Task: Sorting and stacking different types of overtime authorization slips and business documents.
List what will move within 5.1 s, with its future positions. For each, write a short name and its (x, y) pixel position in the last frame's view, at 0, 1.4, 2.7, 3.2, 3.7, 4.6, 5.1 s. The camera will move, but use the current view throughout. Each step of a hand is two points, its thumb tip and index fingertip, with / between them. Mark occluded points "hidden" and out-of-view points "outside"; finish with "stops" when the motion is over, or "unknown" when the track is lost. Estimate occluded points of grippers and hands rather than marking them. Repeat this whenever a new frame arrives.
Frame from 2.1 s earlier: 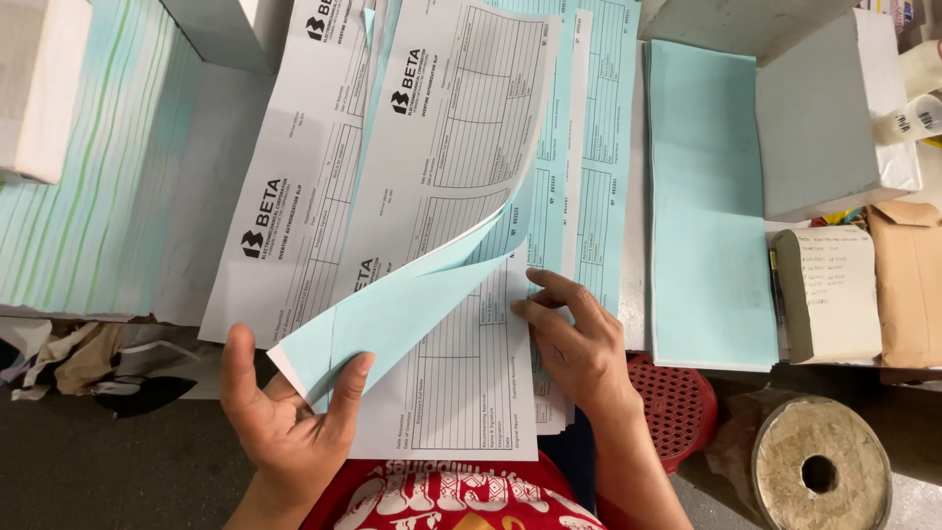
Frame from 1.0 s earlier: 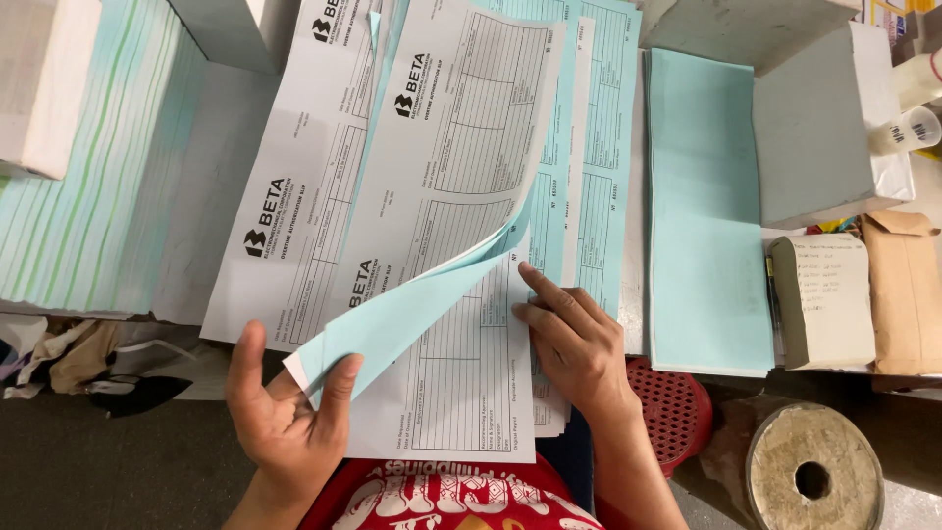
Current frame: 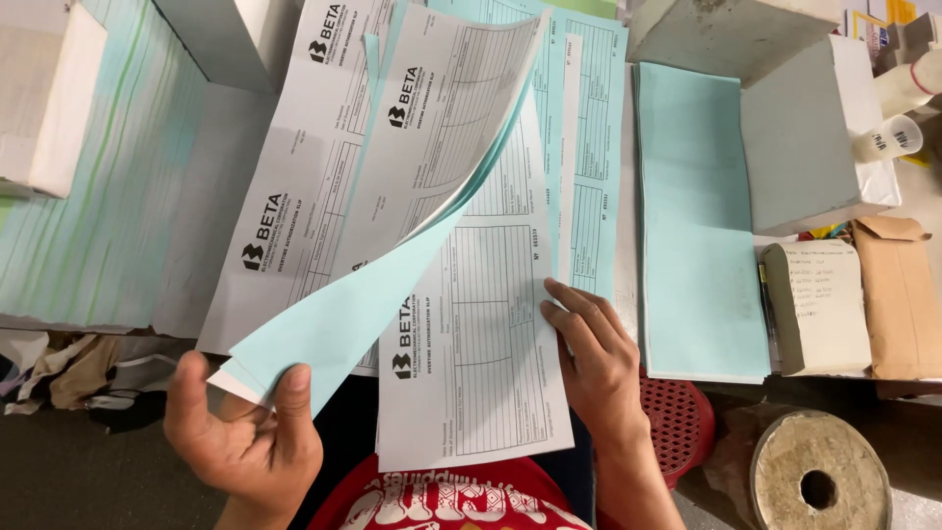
bundle of white and blue overtime slips: (442, 243) (449, 239) (444, 232) (442, 232) (422, 228) (417, 249) (388, 280)
left hand: (296, 372)/(192, 355) (365, 370)/(351, 361) (408, 407)/(380, 394) (422, 411)/(408, 391) (398, 427)/(417, 360) (352, 433)/(388, 389) (301, 408)/(328, 376)
right hand: (553, 317)/(548, 304) (508, 312)/(515, 286) (499, 321)/(515, 290) (508, 316)/(518, 283) (492, 319)/(502, 275) (511, 425)/(543, 421) (580, 361)/(544, 303)

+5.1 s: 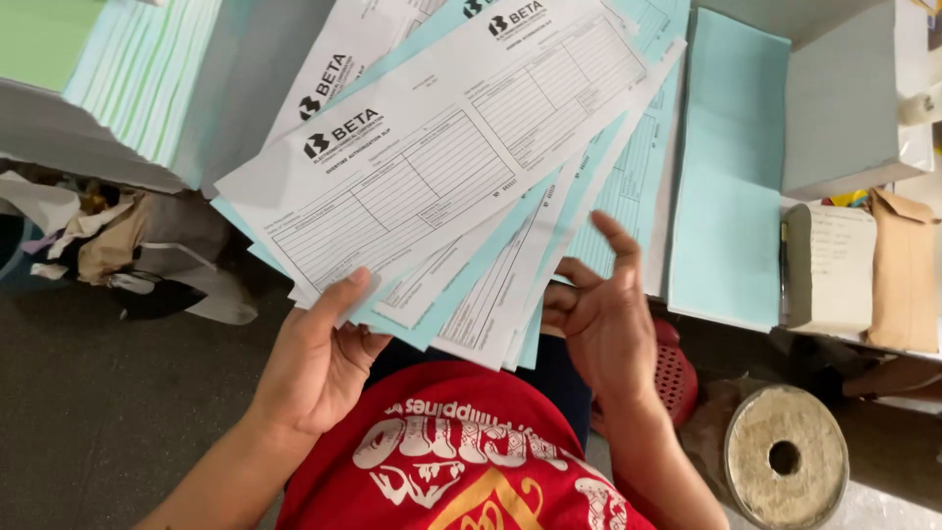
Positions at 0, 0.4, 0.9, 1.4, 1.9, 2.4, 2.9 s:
bundle of white and blue overtime slips: (449, 177) (446, 171) (445, 173) (416, 190) (384, 247) (447, 201) (504, 26)
left hand: (356, 279)/(376, 265) (282, 277)/(367, 268) (326, 298)/(362, 282) (287, 268)/(301, 243) (197, 335)/(196, 301) (271, 282)/(274, 269) (257, 134)/(168, 64)
right hand: (628, 261)/(590, 221) (653, 234)/(593, 182) (601, 269)/(626, 234) (560, 313)/(521, 315) (757, 199)/(642, 179) (656, 168)/(672, 157) (707, 182)/(745, 168)

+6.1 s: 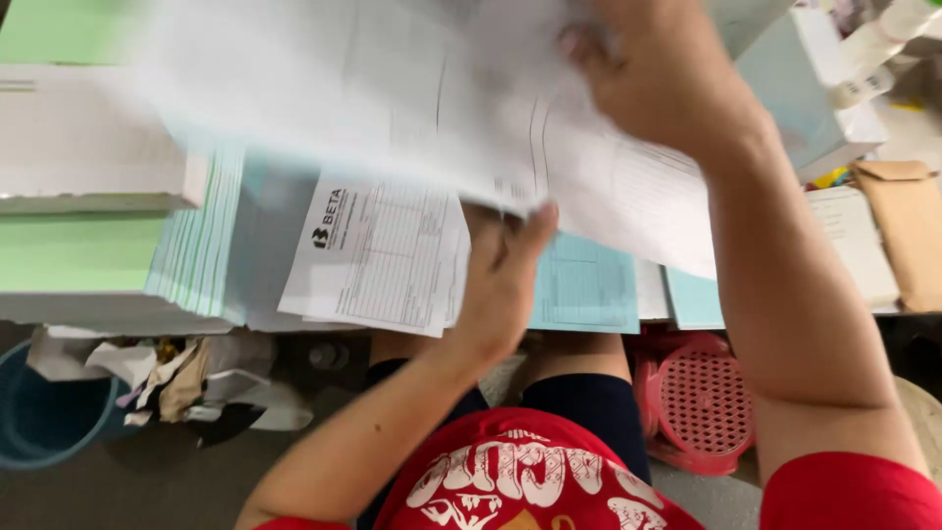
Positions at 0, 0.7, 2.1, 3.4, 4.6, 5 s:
bundle of white and blue overtime slips: (434, 96) (468, 246) (485, 262) (476, 266) stops
left hand: (546, 210)/(525, 162) (618, 251)/(630, 246) (636, 272)/(643, 236) (638, 298)/(641, 246) (639, 298)/(638, 255) (627, 274)/(658, 243)
right hand: (579, 47)/(565, 23) (557, 160)/(547, 124) (703, 234)/(686, 261) (688, 240)/(688, 268) stops

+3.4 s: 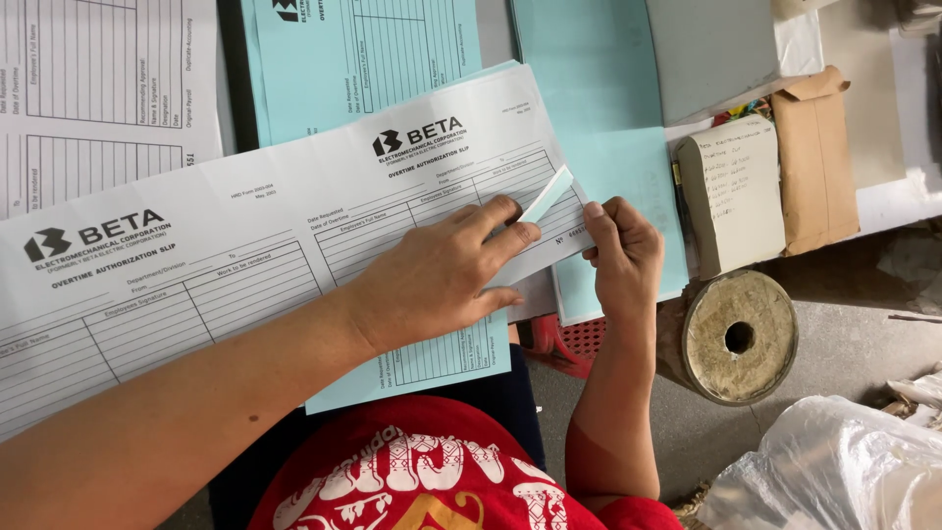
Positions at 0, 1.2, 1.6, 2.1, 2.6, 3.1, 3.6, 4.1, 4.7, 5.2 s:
bundle of white and blue overtime slips: (287, 250) (293, 247) (292, 248) (291, 249) (294, 247) (293, 248) (298, 247) (301, 245) (304, 239) (304, 237)
left hand: (519, 305)/(530, 229) (520, 306)/(525, 241) (507, 270)/(553, 227) (513, 274)/(543, 207) (518, 301)/(528, 231) (517, 277)/(546, 227) (517, 307)/(535, 230) (515, 273)/(573, 217) (514, 262)/(564, 211) (520, 264)/(547, 209)
right hand: (595, 203)/(590, 239) (598, 201)/(590, 239) (598, 202)/(593, 243) (618, 203)/(593, 235) (608, 203)/(596, 240) (600, 205)/(595, 243) (606, 200)/(596, 243) (610, 205)/(593, 238) (615, 202)/(595, 228) (635, 195)/(605, 236)

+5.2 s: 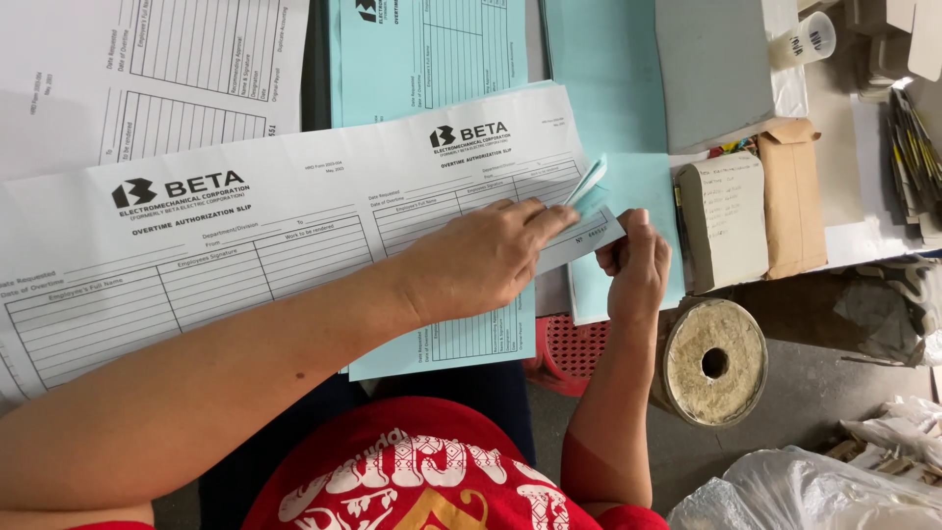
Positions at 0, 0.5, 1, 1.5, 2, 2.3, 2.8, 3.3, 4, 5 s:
left hand: (540, 264)/(568, 216) (536, 278)/(552, 234) (537, 289)/(553, 235) (534, 289)/(551, 240) (536, 293)/(552, 244) (528, 275)/(550, 238) (536, 272)/(571, 239) (534, 297)/(559, 231) (536, 267)/(577, 231) (540, 302)/(555, 249)
right hand: (644, 213)/(614, 248) (637, 208)/(616, 247) (629, 210)/(611, 241) (623, 213)/(613, 247) (651, 212)/(621, 240) (633, 218)/(614, 244) (618, 216)/(611, 247) (632, 215)/(619, 246) (626, 213)/(615, 249) (638, 213)/(630, 251)

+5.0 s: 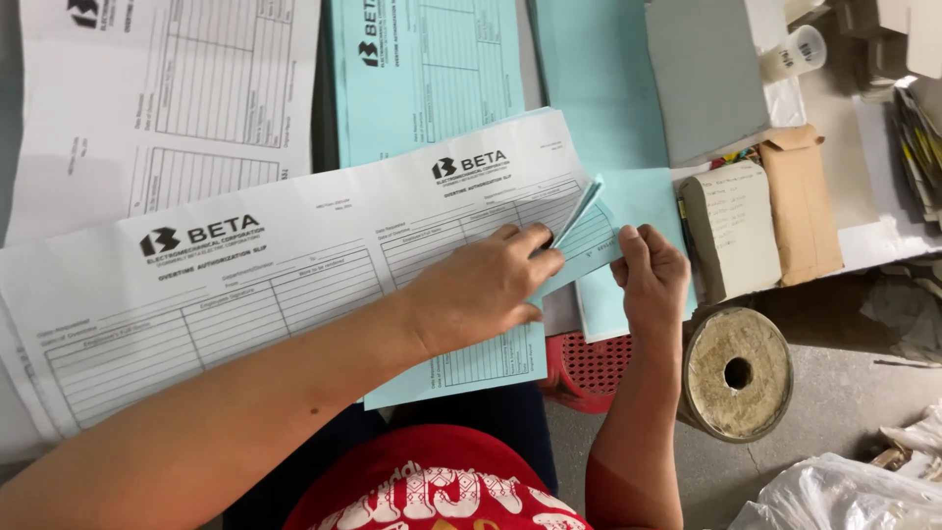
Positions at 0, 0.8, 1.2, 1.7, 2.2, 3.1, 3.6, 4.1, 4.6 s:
left hand: (540, 321)/(550, 269) (539, 319)/(543, 271) (539, 281)/(583, 245) (537, 287)/(584, 241) (535, 302)/(551, 259) (540, 287)/(566, 255) (532, 280)/(576, 239) (535, 285)/(579, 242) (534, 294)/(548, 259)

